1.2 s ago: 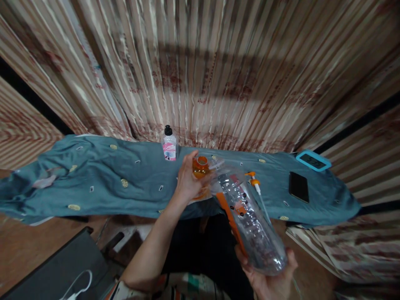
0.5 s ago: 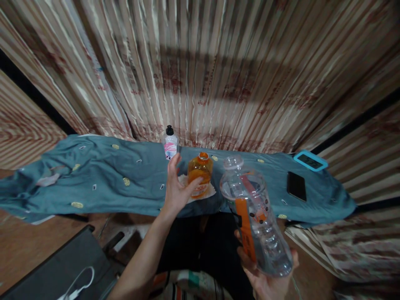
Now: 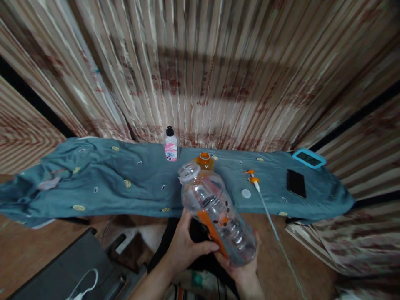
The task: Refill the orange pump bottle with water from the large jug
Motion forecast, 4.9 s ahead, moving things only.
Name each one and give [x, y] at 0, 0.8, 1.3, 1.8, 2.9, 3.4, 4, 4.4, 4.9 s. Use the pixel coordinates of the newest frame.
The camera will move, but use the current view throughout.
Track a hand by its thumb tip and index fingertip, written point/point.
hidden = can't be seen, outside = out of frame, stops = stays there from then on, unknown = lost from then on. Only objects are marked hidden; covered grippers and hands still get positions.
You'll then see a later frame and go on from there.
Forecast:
large clear plastic jug: [217, 214] [161, 195] [152, 176] [157, 167] stops
left hand: [219, 248]/[206, 209] [177, 210]/[172, 201] [164, 185]/[157, 183] [166, 178]/[154, 172] [193, 215]/[206, 212] [204, 228]/[213, 212] [201, 193]/[181, 171] [206, 186]/[186, 165] [208, 184]/[189, 161]
right hand: [252, 229]/[225, 226] [197, 197]/[168, 216] [204, 212]/[180, 218] [225, 214]/[201, 218] [204, 221]/[202, 209] [220, 206]/[215, 200] [239, 192]/[242, 183] [245, 189]/[248, 182] [255, 180]/[258, 183]

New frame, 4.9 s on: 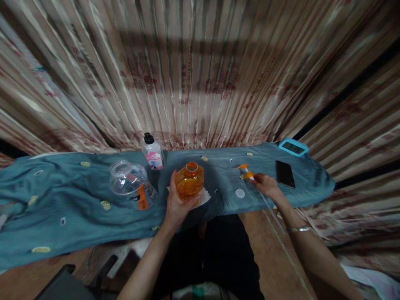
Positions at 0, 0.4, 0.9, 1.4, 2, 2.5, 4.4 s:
orange pump head with tube: [249, 176] [280, 114] [273, 71] [200, 146] [188, 169] [188, 176] [192, 173]
left hand: [200, 194]/[175, 170] [199, 193]/[180, 172] [200, 193]/[183, 173] [200, 194]/[182, 174] [199, 194]/[182, 174] [196, 201]/[180, 176] unknown
right hand: [247, 178]/[250, 180] [271, 123]/[267, 122] [258, 79]/[254, 81] [194, 154]/[199, 147] [183, 179]/[189, 167] [188, 177]/[189, 170] [184, 174]/[190, 163]

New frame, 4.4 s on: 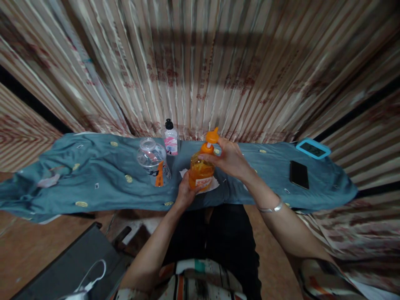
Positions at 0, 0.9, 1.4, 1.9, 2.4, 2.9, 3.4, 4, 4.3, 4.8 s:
right hand: [199, 154]/[205, 147] [201, 155]/[204, 153] [203, 160]/[204, 155] [205, 159]/[204, 155] [205, 159]/[204, 152] [205, 161]/[203, 154] [202, 159]/[204, 151] [203, 157]/[204, 152] [205, 157]/[205, 154] [203, 155]/[210, 153]

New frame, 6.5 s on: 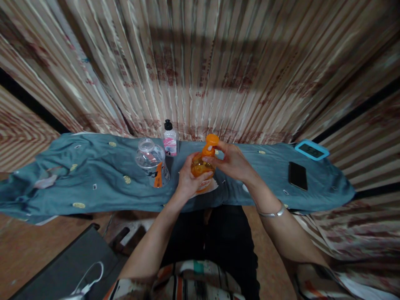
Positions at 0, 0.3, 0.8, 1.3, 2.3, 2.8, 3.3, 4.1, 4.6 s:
orange pump head with tube: [209, 150] [208, 151] [208, 151] [207, 151] [207, 157] [207, 157] [208, 155] [208, 155] [199, 152]
right hand: [201, 157]/[204, 152] [198, 161]/[203, 148] [199, 162]/[202, 148] [200, 159]/[201, 152] [200, 161]/[204, 148] [197, 163]/[205, 148] [198, 159]/[204, 153] [215, 162]/[212, 161] [208, 183]/[210, 185]

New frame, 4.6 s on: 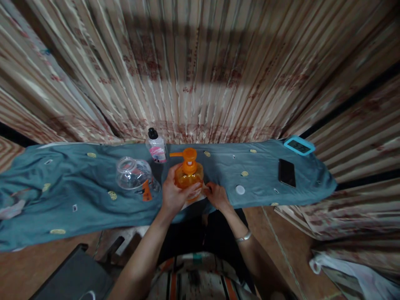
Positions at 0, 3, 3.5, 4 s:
white paper tissue: [198, 196] [206, 180] [204, 175] [202, 169]
left hand: [201, 183]/[184, 165] [191, 193]/[181, 176] [201, 191]/[186, 170] [195, 189]/[186, 171]
right hand: [202, 189]/[204, 190] [209, 179]/[196, 167] unknown

